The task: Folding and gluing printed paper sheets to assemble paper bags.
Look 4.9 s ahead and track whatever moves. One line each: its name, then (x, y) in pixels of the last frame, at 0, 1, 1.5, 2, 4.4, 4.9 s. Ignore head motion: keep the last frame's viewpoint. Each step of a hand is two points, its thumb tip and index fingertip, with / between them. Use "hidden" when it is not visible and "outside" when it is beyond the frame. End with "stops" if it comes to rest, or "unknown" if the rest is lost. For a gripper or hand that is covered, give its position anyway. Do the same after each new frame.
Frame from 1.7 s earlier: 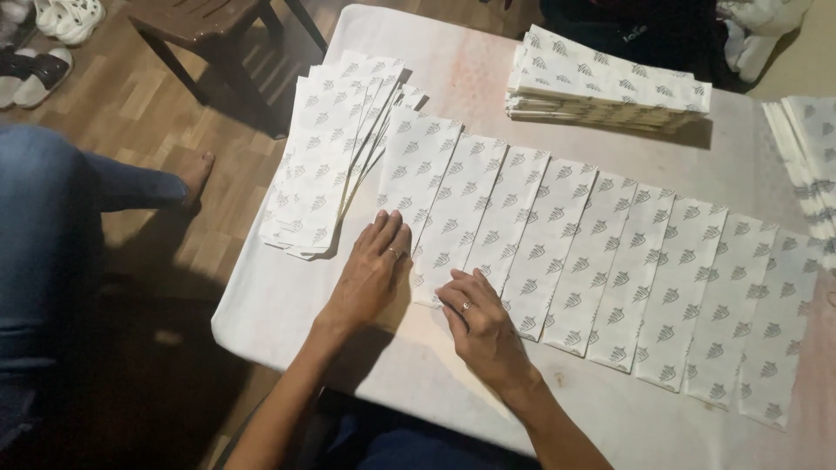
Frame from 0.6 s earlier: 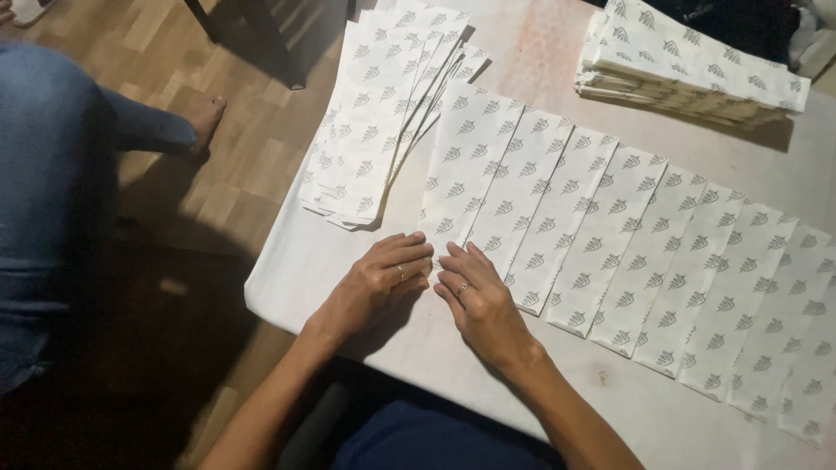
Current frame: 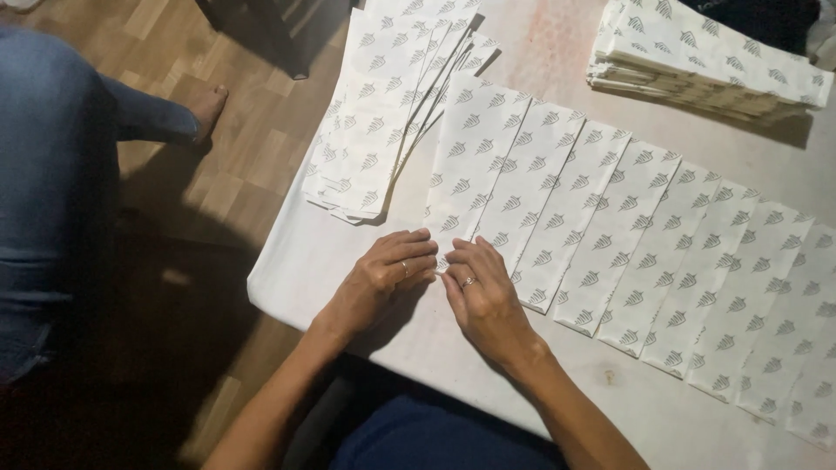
left hand: (436, 269)/(435, 260) (408, 260)/(429, 243) (399, 197)/(380, 163) (421, 207)/(423, 186) (420, 215)/(417, 203) (441, 220)/(434, 207)
right hand: (439, 274)/(448, 274) (452, 273)/(447, 266) (463, 276)/(449, 264) (466, 280)/(453, 261) unknown

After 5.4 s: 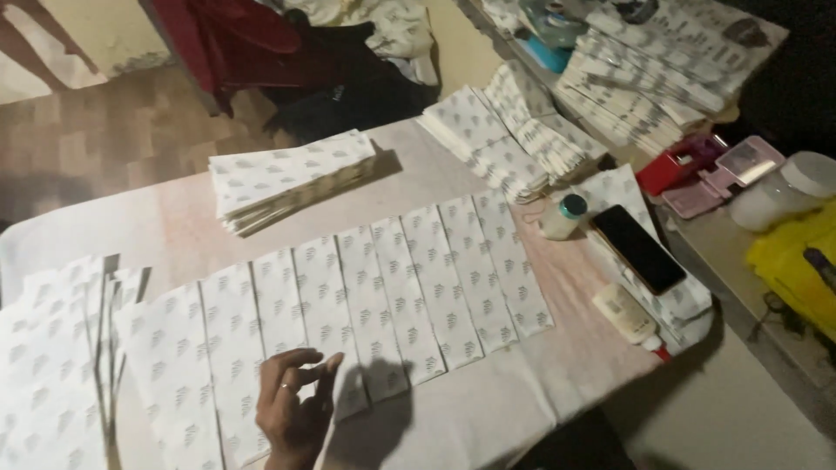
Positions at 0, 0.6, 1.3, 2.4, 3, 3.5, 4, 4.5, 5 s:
white glue bottle with red tip: (627, 317) (626, 317) (643, 327) (608, 322) (618, 328) (585, 331) (583, 330) (617, 343) (559, 341)
left hand: (335, 357)/(321, 376) (526, 325)/(527, 319) (548, 327)/(540, 326) (546, 343)/(529, 330) (545, 345)/(530, 329) (537, 332)/(534, 329) (522, 324)/(527, 321) (494, 324)/(494, 325) (487, 346)/(488, 345)

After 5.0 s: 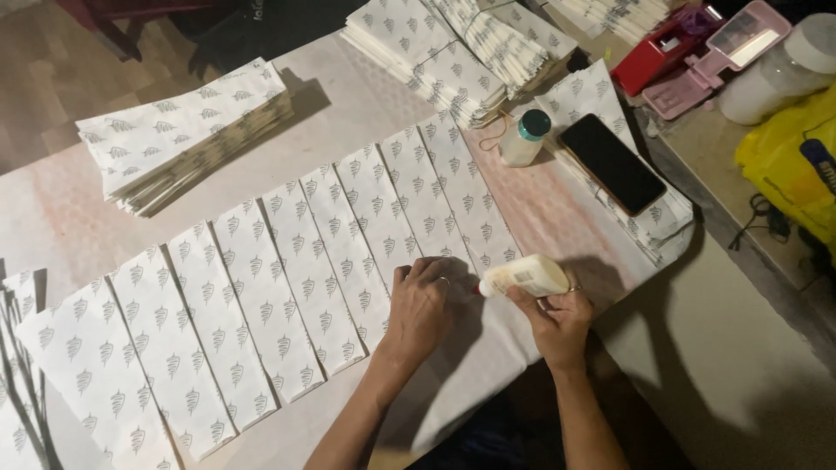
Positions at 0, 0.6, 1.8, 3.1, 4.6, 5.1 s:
white glue bottle with red tip: (525, 278) (541, 278) (585, 279) (465, 298) (503, 289) (429, 310)
left hand: (448, 294)/(449, 292) (450, 288)/(450, 289) (467, 286)/(474, 279) (420, 314)/(414, 314) (375, 322)/(378, 325) (374, 339)/(374, 342)
right hand: (506, 294)/(533, 271) (523, 291)/(552, 272) (582, 286)/(611, 265) (454, 317)/(472, 294) (492, 302)/(517, 274) (417, 331)/(434, 306)

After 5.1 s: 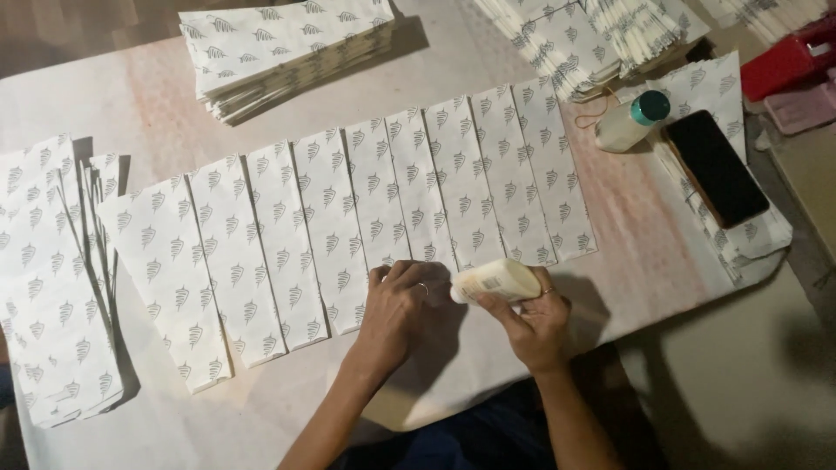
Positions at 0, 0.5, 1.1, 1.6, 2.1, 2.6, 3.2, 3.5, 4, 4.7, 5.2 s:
white glue bottle with red tip: (496, 282) (524, 281) (526, 275) (524, 278) (463, 287) (480, 285) (474, 286) (463, 291) (389, 304) (396, 303) (433, 294)
left hand: (435, 299)/(434, 302) (437, 290)/(444, 287) (432, 284)/(444, 290) (390, 289)/(399, 292) (389, 306)/(389, 310) (389, 301)/(394, 297) (381, 298)/(392, 299) (344, 310)/(353, 311) (344, 320)/(351, 315) (342, 316)/(352, 313) (287, 323)/(303, 309)
right hand: (480, 300)/(503, 279) (506, 293)/(532, 277) (512, 287)/(539, 268) (510, 287)/(540, 267) (448, 303)/(469, 284) (465, 301)/(488, 283) (461, 300)/(483, 282) (454, 304)/(477, 284) (384, 322)/(401, 299) (389, 318)/(408, 297) (424, 310)/(448, 283)

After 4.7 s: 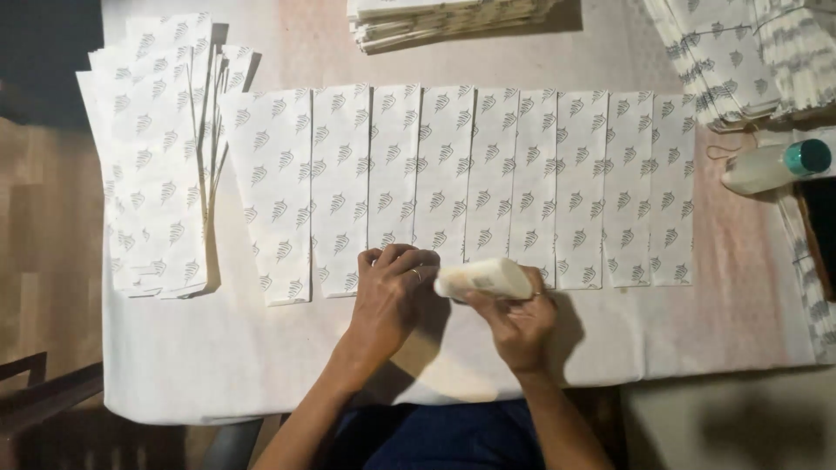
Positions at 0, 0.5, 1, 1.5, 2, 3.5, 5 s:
white glue bottle with red tip: (483, 281) (523, 283) (443, 277) (467, 276) (443, 279) (399, 281) (317, 283)
left hand: (428, 278)/(438, 277) (375, 268)/(396, 260) (384, 298)/(382, 283) (381, 286)/(385, 278) (369, 279)/(384, 277) (333, 289)/(337, 278) (280, 317)/(278, 285)
right hand: (472, 293)/(497, 278) (512, 295)/(540, 276) (423, 294)/(446, 280) (448, 292)/(472, 272) (432, 294)/(454, 275) (387, 297)/(409, 278) (313, 301)/(328, 274)

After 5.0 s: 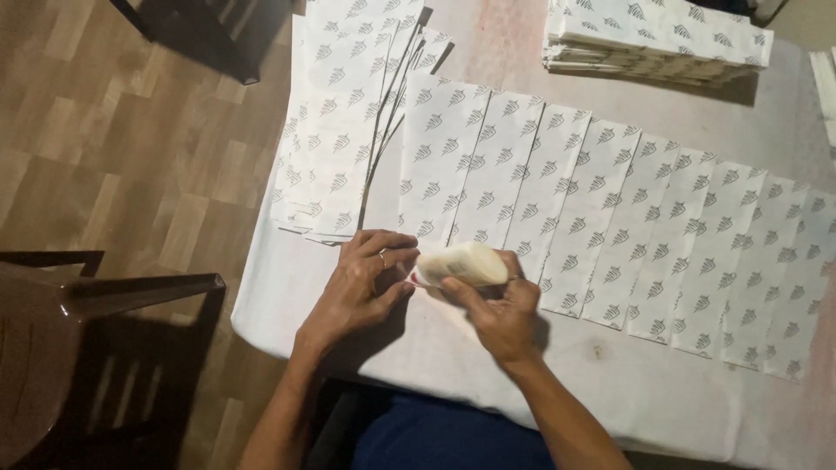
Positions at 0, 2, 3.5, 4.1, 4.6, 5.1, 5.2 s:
white glue bottle with red tip: (460, 266) outside outside stops
leaf-printed paper bag: (806, 281) (806, 281) (787, 268) stops
left hand: (412, 287)/(419, 257) (534, 242)/(554, 221) (789, 364)/(778, 359) (755, 358)/(773, 347) (768, 358)/(784, 338) (749, 359)/(779, 342) (745, 359)/(776, 344)
right hand: (448, 282)/(470, 261) outside (806, 368)/(807, 370) (813, 361)/outside outside (827, 364)/outside (829, 365)/outside

